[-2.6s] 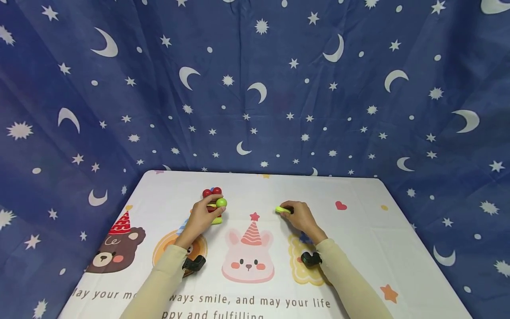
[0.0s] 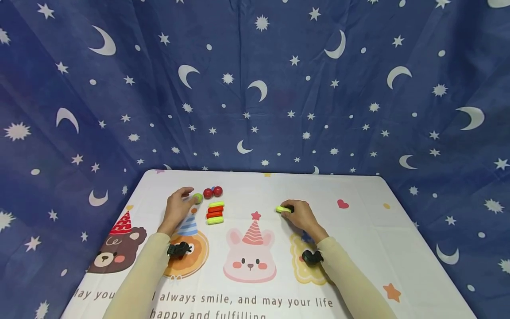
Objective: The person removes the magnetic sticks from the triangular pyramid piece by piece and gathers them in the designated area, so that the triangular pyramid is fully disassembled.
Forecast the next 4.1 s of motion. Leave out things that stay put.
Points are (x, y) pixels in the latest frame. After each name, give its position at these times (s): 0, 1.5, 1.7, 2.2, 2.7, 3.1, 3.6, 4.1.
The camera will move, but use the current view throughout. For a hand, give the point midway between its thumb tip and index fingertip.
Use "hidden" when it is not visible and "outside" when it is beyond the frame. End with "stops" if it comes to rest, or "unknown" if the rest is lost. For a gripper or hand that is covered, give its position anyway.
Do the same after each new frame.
left hand: (195, 192) (253, 201) (263, 204) (275, 204) (279, 205) (283, 209) (284, 212) (280, 213)
right hand: (280, 210) (293, 210) stops

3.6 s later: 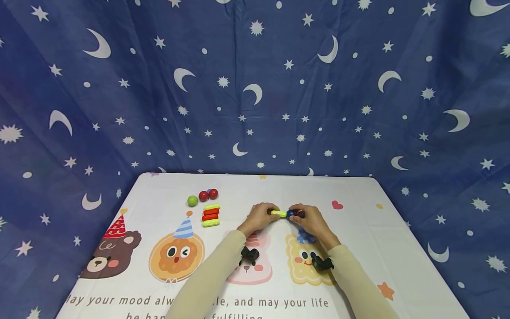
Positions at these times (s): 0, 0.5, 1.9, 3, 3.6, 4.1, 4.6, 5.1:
yellow magnetic stick: (279, 214) (275, 213) (236, 213) (216, 220) (211, 225) stops
left hand: (279, 214) (275, 214) (237, 213) (216, 221) (211, 225) (209, 228) (208, 227) (210, 219)

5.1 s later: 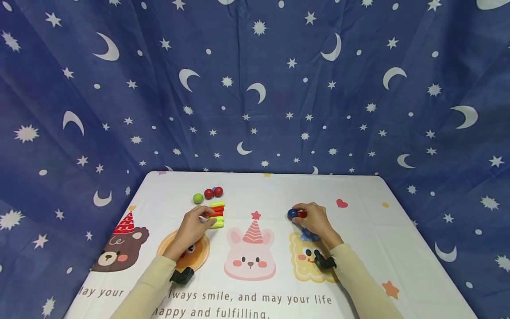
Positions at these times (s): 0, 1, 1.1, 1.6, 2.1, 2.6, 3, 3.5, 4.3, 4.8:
blue magnetic ball: (292, 214) (287, 214) (287, 214) (287, 215) (287, 214) (287, 214) (286, 213) (283, 211) (270, 206) (252, 203)
left hand: (215, 217) (257, 208) (261, 208) (277, 210) (286, 212) (289, 214) (288, 213) (285, 210) (272, 205) (253, 202)

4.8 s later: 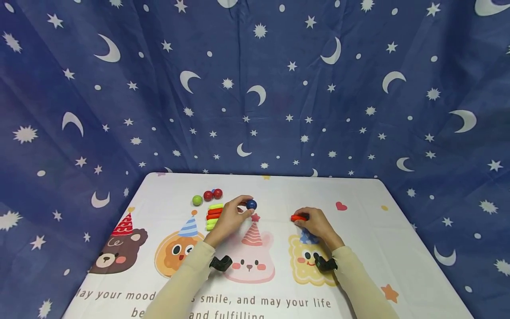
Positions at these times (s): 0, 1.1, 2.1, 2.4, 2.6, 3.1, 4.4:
blue magnetic ball: (251, 205) (213, 206) (188, 206) stops
left hand: (252, 204) (213, 204) (188, 205) (187, 204) (187, 203) (187, 203) (221, 201)

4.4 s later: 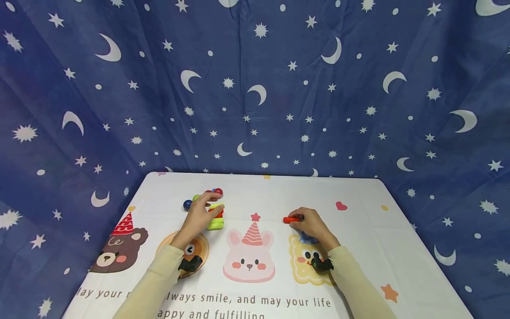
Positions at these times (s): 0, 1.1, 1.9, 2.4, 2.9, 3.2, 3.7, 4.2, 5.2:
red magnetic stick: (292, 220) (279, 218) (276, 218) (276, 218) (270, 214) (261, 210) (243, 207) (227, 212) (214, 230)
left hand: (222, 201) (267, 215) (272, 217) (273, 217) (266, 215) (258, 212) (241, 208) (225, 212) (212, 230)
right hand: (289, 220) (278, 219) (278, 219) (281, 219) (282, 217) (282, 216) (285, 215) stops

